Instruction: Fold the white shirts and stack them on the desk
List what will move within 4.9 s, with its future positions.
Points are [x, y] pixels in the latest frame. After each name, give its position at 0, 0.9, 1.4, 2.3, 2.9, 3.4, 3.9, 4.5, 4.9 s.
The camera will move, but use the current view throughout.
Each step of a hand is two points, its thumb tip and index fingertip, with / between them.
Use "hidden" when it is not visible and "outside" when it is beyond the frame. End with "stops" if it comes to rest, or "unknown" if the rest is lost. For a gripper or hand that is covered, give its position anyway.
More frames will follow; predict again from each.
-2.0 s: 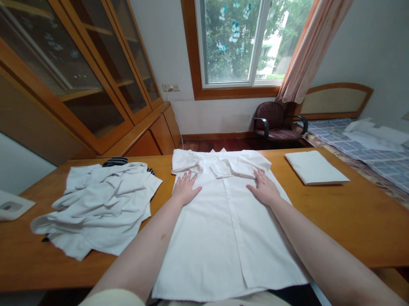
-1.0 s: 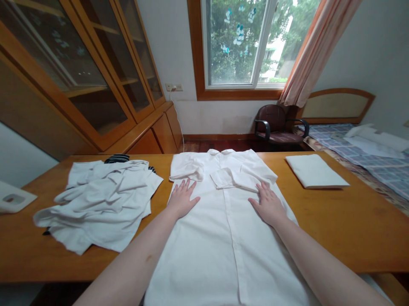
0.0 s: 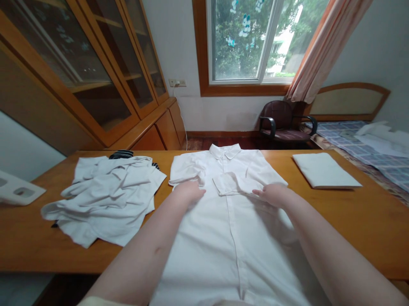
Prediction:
left hand: [204, 192]/[197, 188] [218, 186]/[221, 178] [218, 186]/[221, 181] [195, 179]/[200, 175] [195, 174]/[191, 174] [195, 167]/[196, 172] [211, 186]/[212, 175] [193, 177]/[183, 164] [194, 175]/[195, 177]
right hand: [253, 191]/[260, 195] [277, 170]/[273, 164] [266, 172]/[267, 171] [256, 177]/[256, 179] [249, 168]/[249, 171] [237, 172]/[237, 176] stops

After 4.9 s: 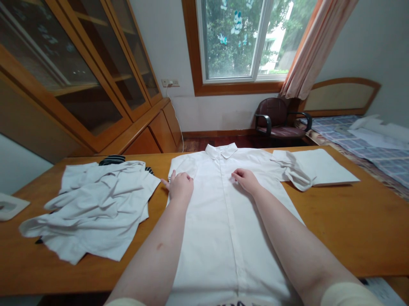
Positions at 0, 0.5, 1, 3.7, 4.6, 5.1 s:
left hand: [190, 178]/[191, 180] [206, 179]/[207, 180] [215, 189]/[213, 175] [176, 173]/[175, 174] [181, 166]/[180, 163] [176, 165]/[174, 158]
right hand: [233, 175]/[233, 178] [232, 175]/[231, 175] [228, 186]/[225, 173] unknown

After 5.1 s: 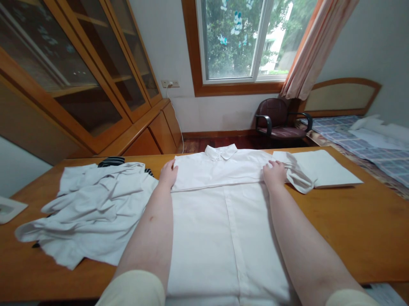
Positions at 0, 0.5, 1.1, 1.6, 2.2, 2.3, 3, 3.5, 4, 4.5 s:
left hand: [176, 166]/[174, 160] [166, 160]/[168, 157] [177, 193]/[175, 186] [171, 186]/[172, 184] [172, 188]/[175, 187] [172, 185]/[173, 188] [173, 184]/[173, 174] [187, 187]/[187, 177] [187, 188]/[178, 175] [176, 183]/[175, 175]
right hand: [267, 167]/[269, 162] [246, 173]/[243, 171] [246, 173]/[244, 172] [246, 174]/[244, 172] [246, 173]/[244, 172] [246, 172]/[244, 172] [247, 172]/[246, 171] [242, 179]/[245, 169] [260, 171]/[270, 168] [265, 167]/[267, 162]

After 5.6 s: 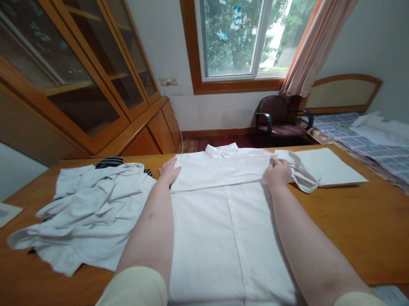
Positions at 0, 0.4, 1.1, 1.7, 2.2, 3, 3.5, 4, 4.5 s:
left hand: [180, 166]/[177, 158] [182, 163]/[178, 157] [173, 163]/[173, 161] [176, 169]/[175, 165] [175, 164]/[174, 160] [191, 167]/[180, 160] [188, 165]/[180, 160] [204, 177]/[198, 168] [199, 177]/[194, 168]
right hand: [272, 166]/[271, 160] [261, 166]/[262, 159] [247, 173]/[249, 166] [249, 170]/[248, 168] [249, 172]/[249, 168] stops

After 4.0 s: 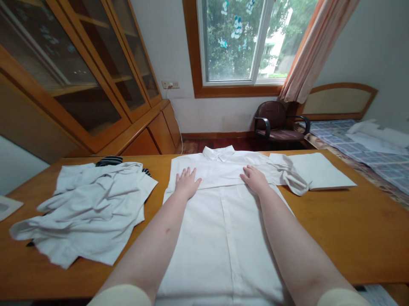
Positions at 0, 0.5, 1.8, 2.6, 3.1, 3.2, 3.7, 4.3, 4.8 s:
left hand: [200, 178]/[195, 169] [195, 178]/[191, 169] [222, 184]/[219, 174] [222, 179]/[219, 168] [186, 171]/[189, 159] [181, 173]/[185, 161] [179, 168]/[177, 156] [173, 172]/[172, 174] [173, 170]/[172, 172]
right hand: [242, 175]/[244, 168] [242, 175]/[244, 169] [294, 169]/[295, 167] [266, 165]/[265, 164] [265, 168]/[266, 173] [267, 167]/[268, 173] [268, 166]/[268, 172] [268, 167]/[268, 172] [265, 169]/[268, 173]

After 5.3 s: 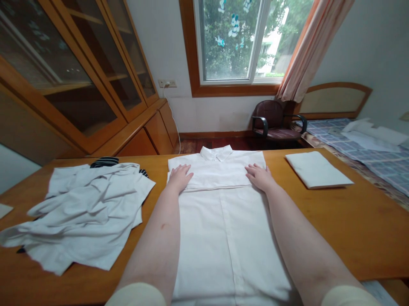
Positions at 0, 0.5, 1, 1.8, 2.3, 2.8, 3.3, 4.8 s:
right hand: [247, 174]/[244, 169] [247, 166]/[255, 162] [246, 160]/[252, 151] [260, 159]/[266, 155] [266, 170]/[270, 177] [259, 170]/[261, 162] [269, 171]/[267, 166] [261, 170]/[262, 171]

